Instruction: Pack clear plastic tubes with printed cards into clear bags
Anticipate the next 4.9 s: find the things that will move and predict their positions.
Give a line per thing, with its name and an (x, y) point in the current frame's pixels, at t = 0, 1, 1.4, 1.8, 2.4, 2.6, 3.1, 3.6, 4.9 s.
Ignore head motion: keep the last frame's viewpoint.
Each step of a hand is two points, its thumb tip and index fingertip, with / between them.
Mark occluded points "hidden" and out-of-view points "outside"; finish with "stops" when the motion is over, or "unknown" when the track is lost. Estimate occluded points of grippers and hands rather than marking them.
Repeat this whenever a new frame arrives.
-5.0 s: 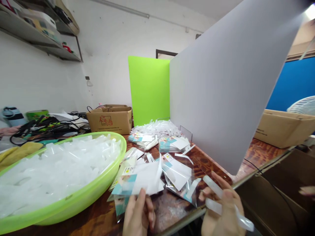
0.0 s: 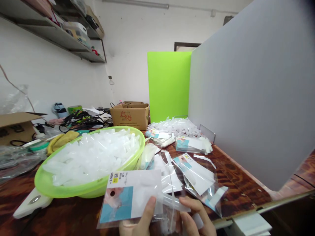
clear bag with printed card: (134, 198) (154, 187) (170, 170) (175, 172) (177, 184) (184, 165) hidden hidden hidden
clear bag with printed card: hidden hidden (193, 142) (193, 142) (195, 140) (199, 138) (188, 176) (156, 193) (172, 187)
bunch of clear plastic tubes: hidden (203, 215) (216, 162) (216, 149) (216, 138) (218, 130) (234, 209) (209, 198) (170, 201)
left hand: (153, 194)/(138, 188) (166, 193)/(158, 186) (183, 179)/(190, 191) (202, 188)/(207, 191) (203, 225)/(204, 224) (207, 192)/(208, 193) (187, 186)/(172, 169) (164, 195)/(147, 183) (182, 209)/(168, 193)

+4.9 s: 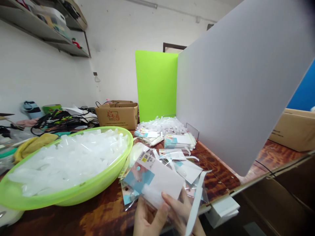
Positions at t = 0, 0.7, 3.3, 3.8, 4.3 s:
clear bag with printed card: (155, 182) (156, 168) hidden hidden hidden
clear bag with printed card: hidden hidden hidden (146, 173) (139, 173)
bunch of clear plastic tubes: (155, 196) (151, 177) hidden hidden hidden
bunch of clear plastic tubes: hidden hidden hidden (191, 170) (185, 185)
left hand: (166, 201)/(154, 189) (166, 177)/(157, 168) unknown

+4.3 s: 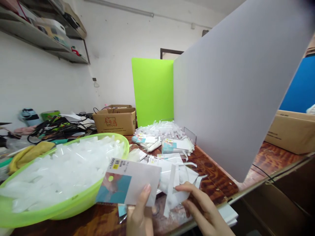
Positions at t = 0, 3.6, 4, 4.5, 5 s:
clear bag with printed card: hidden (146, 202) (143, 204) (161, 169) hidden
clear bag with printed card: hidden (172, 146) (172, 146) (175, 144) (158, 178)
left hand: (151, 183)/(146, 174) (156, 207)/(156, 192) (154, 207)/(148, 191) (182, 201)/(169, 183) (167, 185)/(163, 176)
right hand: (184, 200)/(176, 190) (156, 231)/(155, 217) (155, 216)/(152, 200) (179, 143)/(180, 143) (185, 182)/(180, 177)

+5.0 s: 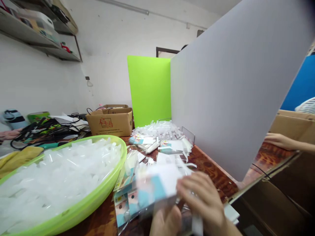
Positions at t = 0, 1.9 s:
clear bag with printed card: (160, 185) (147, 210)
left hand: (169, 192)/(164, 180) (156, 204)/(146, 186)
right hand: (188, 187)/(182, 181) (182, 217)/(169, 207)

